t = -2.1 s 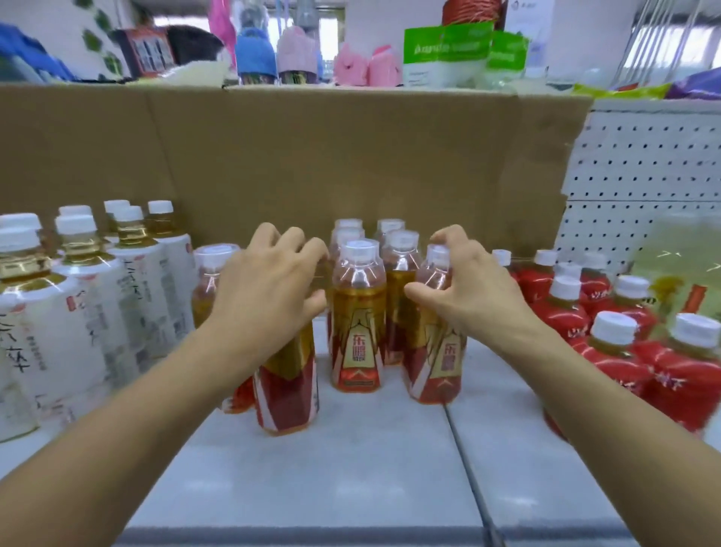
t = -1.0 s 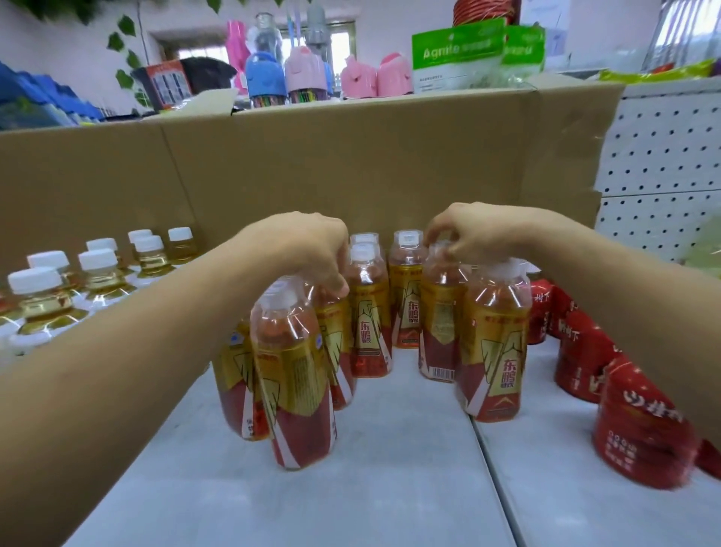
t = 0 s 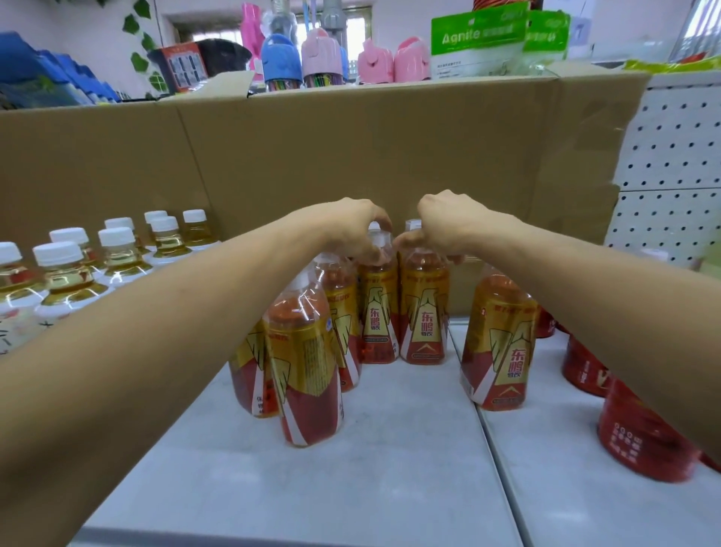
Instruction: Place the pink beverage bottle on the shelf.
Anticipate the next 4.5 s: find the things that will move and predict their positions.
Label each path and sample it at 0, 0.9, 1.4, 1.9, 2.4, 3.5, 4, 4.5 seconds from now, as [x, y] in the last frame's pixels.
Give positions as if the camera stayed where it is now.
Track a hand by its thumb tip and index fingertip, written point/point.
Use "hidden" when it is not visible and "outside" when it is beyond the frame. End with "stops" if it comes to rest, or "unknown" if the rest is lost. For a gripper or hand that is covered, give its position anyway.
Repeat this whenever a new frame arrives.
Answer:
orange energy drink bottle: [304, 361] [304, 361] [304, 361] [298, 356] [401, 389] [432, 357] [432, 354] [433, 349]
orange energy drink bottle: [256, 350] [256, 350] [256, 350] [224, 344] [261, 379] [358, 356] [354, 347] [352, 341]
orange energy drink bottle: [340, 321] [353, 326] [367, 326] [366, 296] stops
orange energy drink bottle: [499, 336] [441, 328] [423, 323] [425, 303] stops
orange energy drink bottle: [424, 302] [424, 272] stops
orange energy drink bottle: [379, 302] [373, 251] stops
left hand: [389, 261]/[391, 227] [370, 260]/[364, 236] [380, 262]/[382, 237] [273, 264]/[267, 243] [313, 285]/[314, 277] [383, 444]/[340, 375] [357, 443]/[338, 378] [530, 496]/[519, 441]
right hand: [389, 244]/[431, 244] [403, 256]/[425, 254] [387, 253]/[409, 239] [232, 321]/[285, 251] [360, 324]/[378, 293] [410, 442]/[445, 374] [419, 439]/[436, 378] [532, 413]/[537, 349]

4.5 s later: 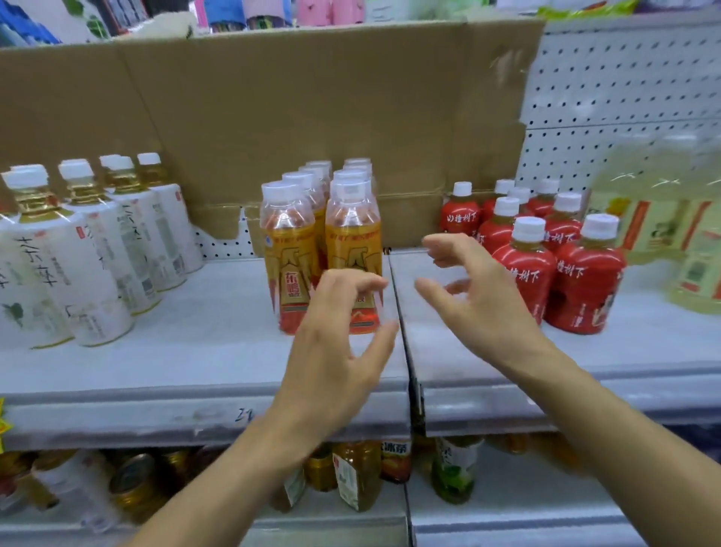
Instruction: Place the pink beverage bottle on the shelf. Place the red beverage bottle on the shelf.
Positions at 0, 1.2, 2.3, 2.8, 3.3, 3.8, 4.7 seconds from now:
red juice bottle: [523, 271] [523, 271] [523, 271] [523, 271] [488, 269] [528, 250] [507, 253]
red juice bottle: [499, 231] [506, 248] [477, 238] [484, 234] [483, 216] stops
red juice bottle: [561, 231] [576, 242] [586, 247] [586, 247] [576, 249] [562, 253] [550, 255]
red juice bottle: [518, 209] [518, 209] [530, 233] [526, 231] [524, 218] stops
left hand: [398, 320]/[388, 282] [518, 219]/[509, 218] [491, 212]/[477, 205] [504, 201]/[484, 183] [496, 248]/[472, 239] [517, 224]/[543, 217] [507, 221]/[510, 197]
right hand: [415, 280]/[420, 236] [566, 212]/[564, 209] [520, 208]/[540, 202] [532, 202]/[528, 180] [574, 220]/[567, 213] [566, 225]/[555, 221] [545, 213]/[547, 208]

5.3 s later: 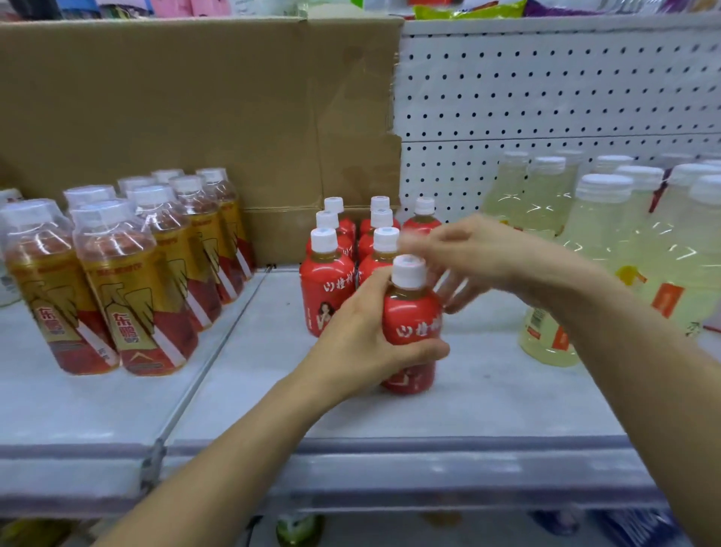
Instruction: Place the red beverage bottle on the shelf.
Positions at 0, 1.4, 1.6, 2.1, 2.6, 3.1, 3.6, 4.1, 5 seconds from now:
red juice bottle: [410, 329] [326, 323] [326, 321] [322, 332] [409, 328] stops
red juice bottle: [422, 228] [398, 334] stops
pale lemon C100 bottle: [575, 276] [575, 276] [575, 276] [575, 276] [576, 278] [479, 274] stops
pale lemon C100 bottle: [682, 271] [682, 271] [682, 271] [682, 271] [682, 271] outside stops
pale lemon C100 bottle: [622, 237] [622, 237] [622, 237] [622, 237] [622, 237] [622, 237] [571, 253] [480, 254] [467, 257]
pale lemon C100 bottle: hidden hidden hidden hidden hidden [704, 250] [664, 260] [657, 256] [657, 256]
pale lemon C100 bottle: [539, 209] [539, 209] [539, 209] [539, 209] [539, 209] [539, 209] [539, 209] [539, 209] [523, 231]
pale lemon C100 bottle: hidden hidden hidden hidden hidden outside outside [651, 220] [600, 227]
pale lemon C100 bottle: hidden hidden hidden hidden hidden outside outside outside [590, 199]
left hand: [448, 350]/[422, 273] [353, 364]/[315, 297] [352, 365]/[313, 299] [357, 348]/[304, 279] [647, 271]/[571, 198] [522, 248]/[479, 186] [603, 195]/[575, 180] [536, 195]/[505, 176] [542, 179]/[542, 164]
right hand: [393, 237]/[416, 277] [368, 366]/[398, 297] [369, 359]/[398, 296] [453, 346]/[474, 289] [716, 195]/outside outside [679, 197]/[654, 184] [605, 170]/[594, 154] [547, 167]/[539, 157]

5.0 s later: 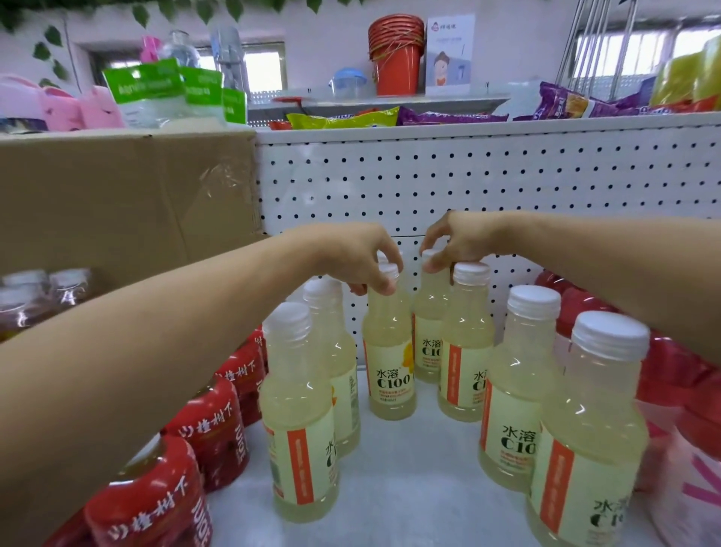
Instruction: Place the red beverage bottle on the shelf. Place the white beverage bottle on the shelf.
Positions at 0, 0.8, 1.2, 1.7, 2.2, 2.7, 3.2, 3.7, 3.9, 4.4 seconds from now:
pale lemon C100 bottle: [299, 417] [299, 417] [299, 417] [299, 417] [299, 417] [299, 417] [352, 435] [388, 428] [395, 418] [404, 408]
pale lemon C100 bottle: [586, 445] [586, 445] [586, 445] [586, 445] [586, 445] [586, 445] [560, 444] [515, 424] [497, 423] [502, 431]
pale lemon C100 bottle: [333, 367] [333, 367] [333, 367] [336, 370] [399, 382] [413, 366] stops
pale lemon C100 bottle: [519, 389] [519, 389] [519, 389] [516, 389] [478, 383] [469, 367] stops
pale lemon C100 bottle: [466, 344] [449, 346] [446, 346] [461, 354] stops
left hand: [397, 290]/[406, 269] [400, 287]/[409, 268] [406, 286]/[410, 266] [346, 317]/[356, 292] [434, 313]/[412, 291] [392, 288]/[362, 225] [398, 346]/[379, 354] [468, 544]/[402, 438] [454, 539]/[387, 429] [438, 517]/[398, 442]
right hand: [421, 269]/[420, 255] [436, 302]/[432, 285] [431, 298]/[424, 277] [517, 343]/[500, 326] [466, 335]/[454, 302] [489, 301]/[500, 262] [528, 384]/[540, 349] [485, 533]/[513, 445] [470, 535]/[493, 447] outside/[490, 452]

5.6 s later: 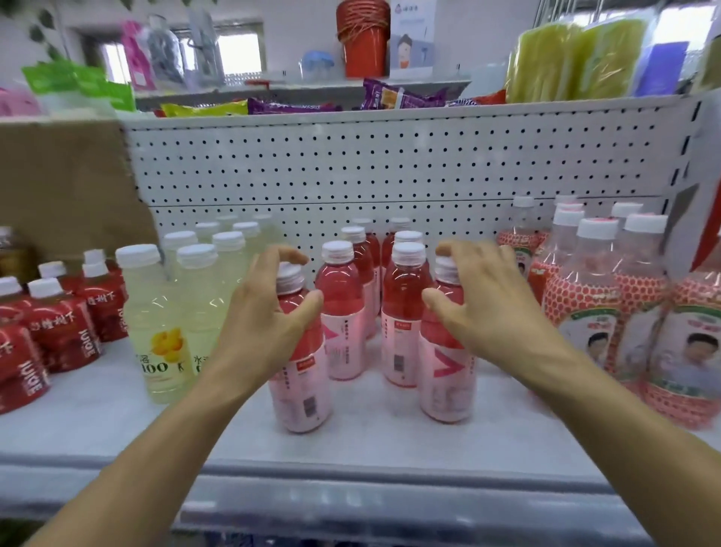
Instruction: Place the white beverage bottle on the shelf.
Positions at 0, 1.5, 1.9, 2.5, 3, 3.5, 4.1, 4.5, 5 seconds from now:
pink vitamin water bottle: [296, 352] [268, 357] [268, 357] [268, 357] [268, 357] [268, 357] [331, 335] [333, 332] [349, 328]
pink vitamin water bottle: [447, 342] [479, 336] [479, 336] [479, 336] [479, 336] [479, 336] [448, 334] [433, 336] [425, 332]
pink vitamin water bottle: [340, 310] [340, 310] [340, 310] [313, 310] [351, 300] [359, 284] stops
pink vitamin water bottle: [406, 316] [406, 316] [406, 316] [430, 305] [402, 303] [403, 293] stops
pink vitamin water bottle: [358, 282] [353, 286] [354, 283] [357, 244] stops
pink vitamin water bottle: [406, 265] [401, 289] [396, 283] [398, 263] stops
left hand: [319, 292]/[308, 263] [355, 254]/[372, 236] [361, 251]/[372, 232] [333, 269]/[331, 259] [375, 261]/[359, 253] [351, 247]/[344, 222] [362, 260]/[333, 251] [363, 380]/[336, 314] [376, 396]/[344, 341]
right hand: [425, 284]/[439, 241] [394, 251]/[395, 242] [393, 247]/[384, 239] [425, 266]/[424, 256] [381, 258]/[408, 256] [406, 260]/[428, 241] [426, 280]/[437, 274] [400, 364]/[427, 314] [391, 385]/[425, 335]

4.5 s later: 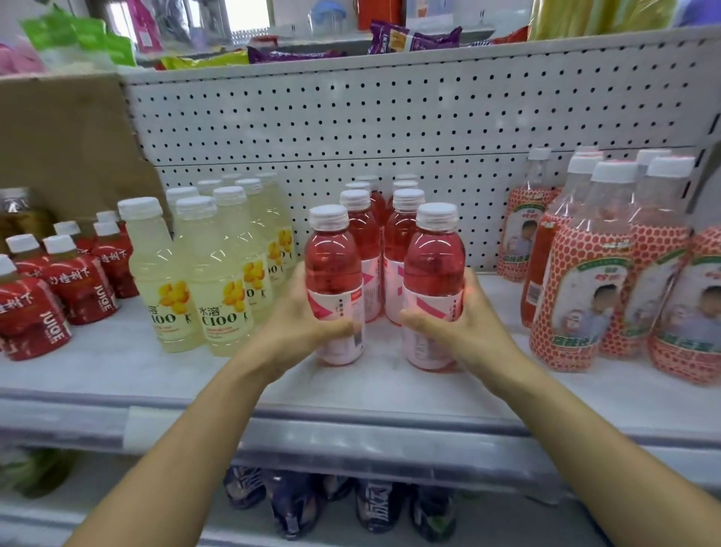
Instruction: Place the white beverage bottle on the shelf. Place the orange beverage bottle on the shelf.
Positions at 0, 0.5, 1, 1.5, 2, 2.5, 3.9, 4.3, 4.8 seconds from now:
pink vitamin water bottle: [335, 288] [351, 283] [349, 280] [342, 274] stops
pink vitamin water bottle: [434, 289] [426, 286] [410, 283] [418, 293] stops
red-dotted lychee soda bottle: [586, 271] [586, 271] [586, 271] [586, 271] [576, 268] [466, 260] [459, 279] stops
red-dotted lychee soda bottle: [696, 293] [696, 293] [696, 293] [696, 293] outside outside outside stops
red-dotted lychee soda bottle: hidden hidden hidden hidden [591, 202] [591, 202] [555, 239] [539, 236] [542, 234]
red-dotted lychee soda bottle: hidden hidden hidden hidden [692, 216] [692, 216] [627, 240] [606, 235] [605, 233]
left hand: [363, 332]/[336, 268] [376, 347]/[346, 295] [369, 350]/[345, 297] [396, 349]/[372, 291] [641, 288]/[563, 216] [508, 261]/[456, 205] [585, 175]/[573, 165] [570, 174]/[567, 160] [573, 172]/[569, 158]
right hand: [398, 315]/[428, 267] [390, 336]/[426, 289] [375, 345]/[407, 299] [492, 333]/[497, 300] outside [720, 225]/outside [629, 187]/[620, 181] [596, 178]/[625, 175] [592, 179]/[609, 171]

